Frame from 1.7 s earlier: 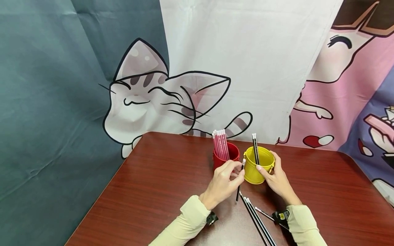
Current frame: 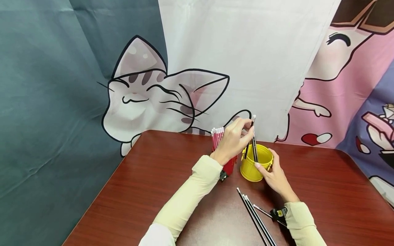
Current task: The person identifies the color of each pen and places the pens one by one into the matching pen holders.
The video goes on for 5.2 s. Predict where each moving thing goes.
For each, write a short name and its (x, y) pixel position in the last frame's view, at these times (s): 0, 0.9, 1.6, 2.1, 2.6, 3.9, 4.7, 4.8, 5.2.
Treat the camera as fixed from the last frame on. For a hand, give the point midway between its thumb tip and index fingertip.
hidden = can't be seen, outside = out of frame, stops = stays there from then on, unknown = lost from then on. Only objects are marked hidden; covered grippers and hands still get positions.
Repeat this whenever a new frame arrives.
black pencil with white eraser: (249, 138) (252, 142) (251, 153) (251, 153) (249, 152) hidden hidden hidden hidden
black pencil with white eraser: (251, 216) (251, 216) (251, 216) (251, 216) (251, 216) (251, 216) (241, 219) stops
left hand: (253, 127) (255, 132) (253, 150) (252, 151) (249, 157) (241, 195) stops

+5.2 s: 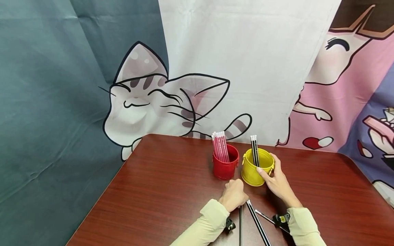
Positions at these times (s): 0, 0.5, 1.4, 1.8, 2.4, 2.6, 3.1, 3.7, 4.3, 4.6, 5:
black pencil with white eraser: (241, 221) (239, 216) (244, 197) (243, 182) (244, 178) (245, 177) (246, 176) (252, 154) (254, 142) (254, 141) (253, 145)
left hand: (243, 198) (243, 195) (247, 175) (246, 167) (248, 166) (249, 167) (250, 165) (256, 144) (259, 128) (259, 127) (257, 131)

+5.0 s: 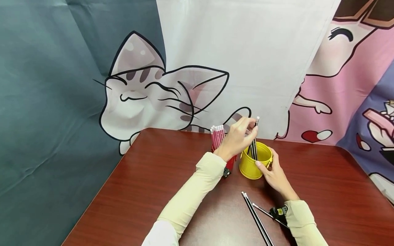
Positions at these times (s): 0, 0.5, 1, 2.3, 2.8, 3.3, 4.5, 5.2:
black pencil with white eraser: (252, 139) (249, 148) (250, 151) (249, 145) stops
black pencil with white eraser: (255, 220) (255, 220) (255, 220) (255, 220) (254, 220) (239, 220) (236, 194) (237, 175)
left hand: (257, 126) (253, 140) (252, 147) (243, 186) (242, 200) (242, 197) (238, 172) (239, 158)

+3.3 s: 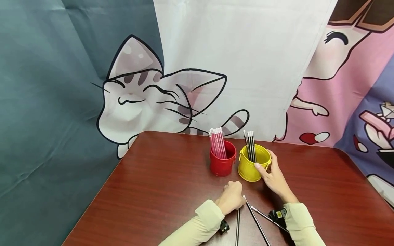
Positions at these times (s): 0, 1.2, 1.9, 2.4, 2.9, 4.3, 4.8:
black pencil with white eraser: (238, 223) (235, 196) (235, 177) (235, 172) (236, 172) (249, 137) (249, 138)
left hand: (240, 200) (236, 174) (238, 161) (240, 160) (241, 160) (255, 121) (255, 122)

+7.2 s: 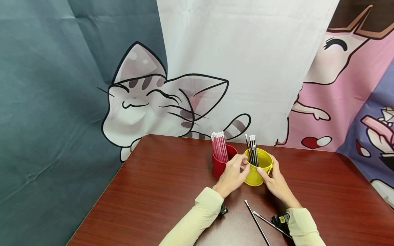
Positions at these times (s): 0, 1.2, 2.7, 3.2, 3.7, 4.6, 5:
black pencil with white eraser: (258, 225) (258, 225) (243, 225) (241, 220) (242, 212) (248, 169) (252, 153)
left hand: (249, 164) (247, 208) (242, 203) (242, 197) (244, 188) (253, 150) (258, 135)

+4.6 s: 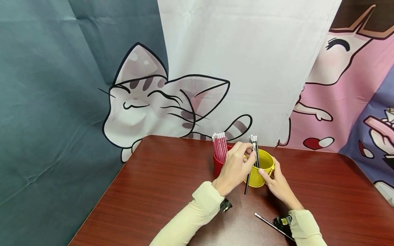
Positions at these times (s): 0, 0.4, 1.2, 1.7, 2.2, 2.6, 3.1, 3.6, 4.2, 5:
black pencil with white eraser: (249, 171) (253, 154) (254, 141) (253, 147) (252, 151) stops
left hand: (255, 151) (260, 136) (261, 124) (259, 132) (257, 138) (254, 145) (250, 148) (249, 152) (255, 193) (259, 217)

